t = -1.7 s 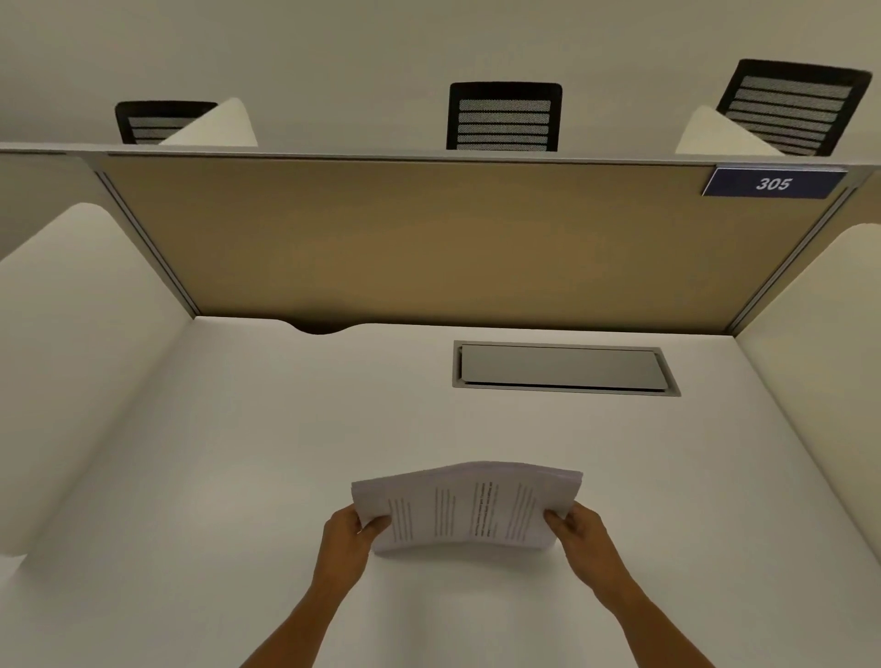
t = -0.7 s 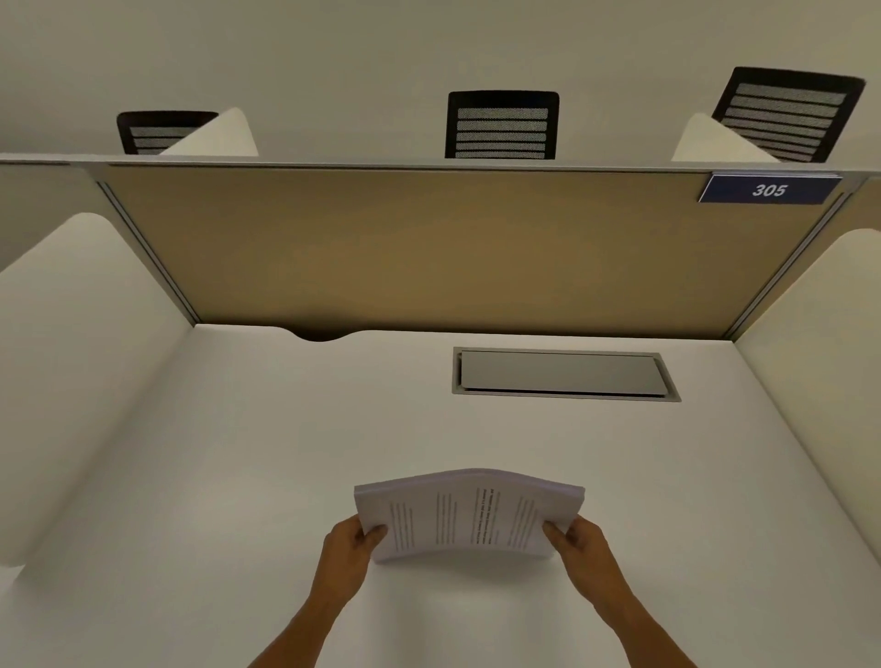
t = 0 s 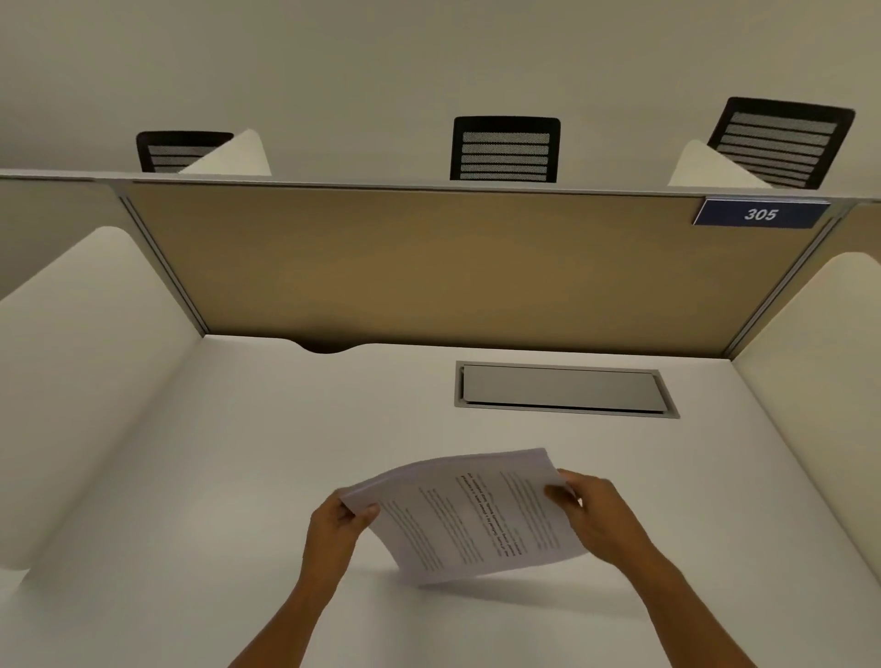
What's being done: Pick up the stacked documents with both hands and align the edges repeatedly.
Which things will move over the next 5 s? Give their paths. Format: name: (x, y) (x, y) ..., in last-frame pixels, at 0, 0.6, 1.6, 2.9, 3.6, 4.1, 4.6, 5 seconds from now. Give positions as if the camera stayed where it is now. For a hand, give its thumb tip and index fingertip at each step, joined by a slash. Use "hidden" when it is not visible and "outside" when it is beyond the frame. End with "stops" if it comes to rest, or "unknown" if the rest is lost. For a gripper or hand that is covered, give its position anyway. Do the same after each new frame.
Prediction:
stack of printed white papers: (468, 518) (478, 523) (452, 509) (450, 515) (436, 511) (466, 496) (460, 510) (452, 519)
left hand: (375, 511)/(370, 492) (456, 490)/(459, 472) (411, 495)/(411, 479) (413, 534)/(411, 510) (386, 502)/(365, 461) (408, 465)/(418, 464) (393, 498)/(395, 491) (386, 519)/(387, 505)
right hand: (551, 486)/(533, 494) (505, 466)/(492, 464) (492, 497)/(483, 482) (494, 514)/(484, 500) (497, 495)/(487, 509) (506, 473)/(496, 469) (539, 510)/(528, 488) (526, 509)/(513, 503)

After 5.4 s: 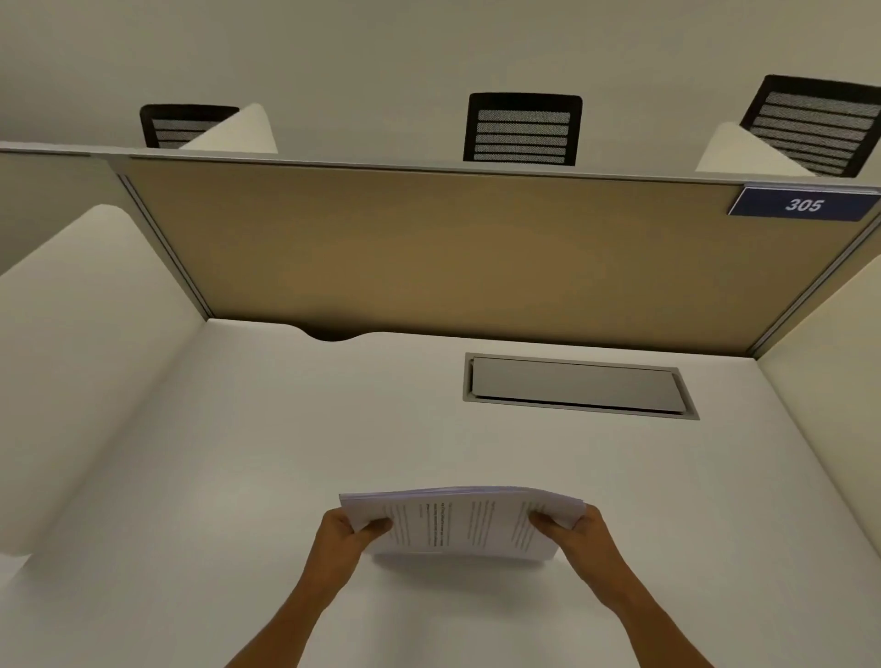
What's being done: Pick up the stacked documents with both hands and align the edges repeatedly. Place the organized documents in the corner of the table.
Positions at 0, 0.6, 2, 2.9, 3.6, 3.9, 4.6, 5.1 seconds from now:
stack of printed white papers: (461, 523) (467, 528) (465, 541) (451, 534) (428, 509) (313, 563) (245, 489) (175, 479)
left hand: (386, 526)/(388, 509) (392, 526)/(396, 510) (387, 547)/(392, 534) (377, 532)/(382, 514) (332, 587)/(374, 526) (252, 484)/(345, 508) (202, 458)/(226, 443) (184, 435)/(215, 418)
right hand: (532, 514)/(524, 496) (537, 531)/(531, 514) (541, 537)/(530, 525) (495, 482)/(503, 464) (432, 486)/(416, 447) (431, 548)/(357, 545) (333, 466)/(341, 401) (165, 444)/(190, 409)

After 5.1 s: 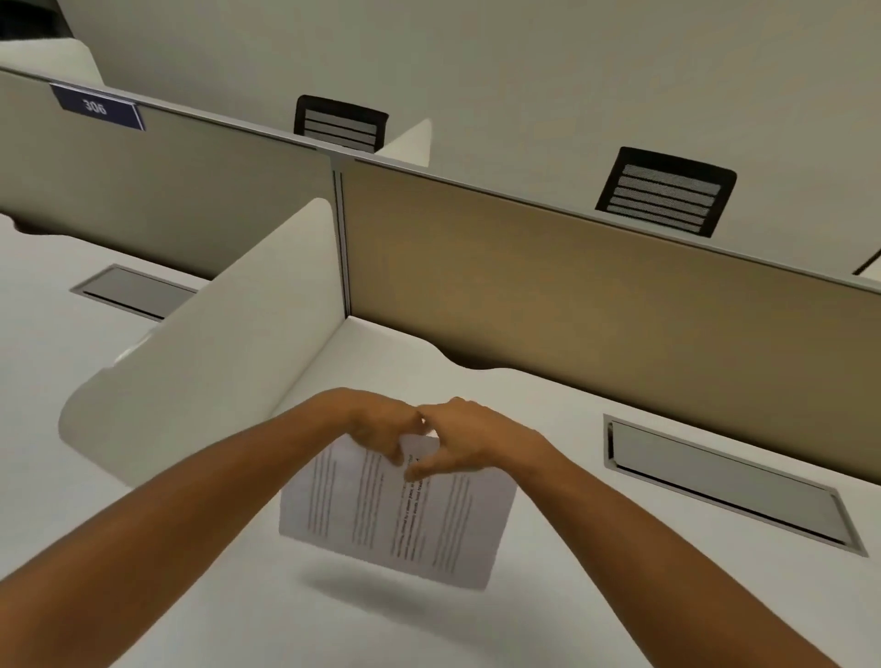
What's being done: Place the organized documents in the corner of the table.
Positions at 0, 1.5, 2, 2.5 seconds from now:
stack of printed white papers: (396, 507) (376, 379) (366, 383) (364, 391)
left hand: (408, 462)/(425, 446) (344, 368)/(345, 364) (334, 370)/(329, 356) (321, 373)/(330, 368)
right hand: (405, 473)/(412, 435) (403, 382)/(403, 381) (398, 389)/(407, 381) (401, 405)/(404, 402)

